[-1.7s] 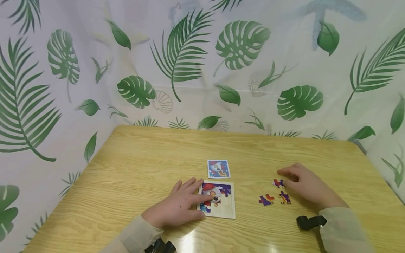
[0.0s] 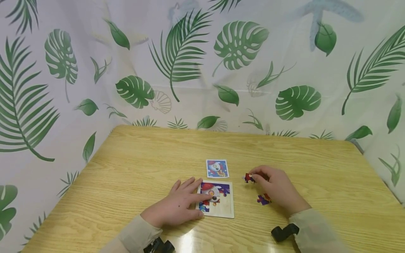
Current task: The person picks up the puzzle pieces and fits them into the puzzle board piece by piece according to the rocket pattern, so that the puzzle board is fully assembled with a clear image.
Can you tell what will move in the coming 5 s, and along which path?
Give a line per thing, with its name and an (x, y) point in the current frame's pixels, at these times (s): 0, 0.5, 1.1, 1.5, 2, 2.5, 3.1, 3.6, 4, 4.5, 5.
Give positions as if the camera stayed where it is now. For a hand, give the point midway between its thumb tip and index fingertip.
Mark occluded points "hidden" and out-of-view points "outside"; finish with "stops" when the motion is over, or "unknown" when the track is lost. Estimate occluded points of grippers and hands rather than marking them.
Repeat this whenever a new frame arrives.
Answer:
red and purple puzzle piece: (249, 178) (226, 191) (225, 195) stops
right hand: (252, 171) (231, 184) (228, 190) (229, 193) (240, 182) (259, 185) (261, 191) (265, 192) (265, 192) (265, 188) (262, 188)

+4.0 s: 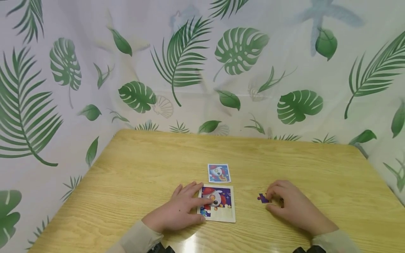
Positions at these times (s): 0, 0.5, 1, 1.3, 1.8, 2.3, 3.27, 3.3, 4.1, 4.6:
purple and orange puzzle piece: (264, 199) (264, 199) (262, 199) (239, 206) (216, 213) stops
right hand: (267, 196) (267, 192) (264, 193) (244, 200) (224, 206) (224, 205) (227, 204) (228, 204) (280, 193) (283, 198)

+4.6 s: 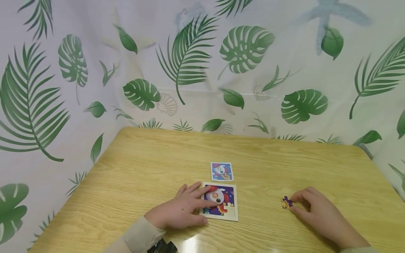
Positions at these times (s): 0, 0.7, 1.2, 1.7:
purple and yellow puzzle piece: (287, 202) (248, 207) (229, 209) (230, 210)
left hand: (219, 205) (220, 204) (222, 205) (229, 214)
right hand: (286, 198) (253, 203) (238, 204) (234, 204)

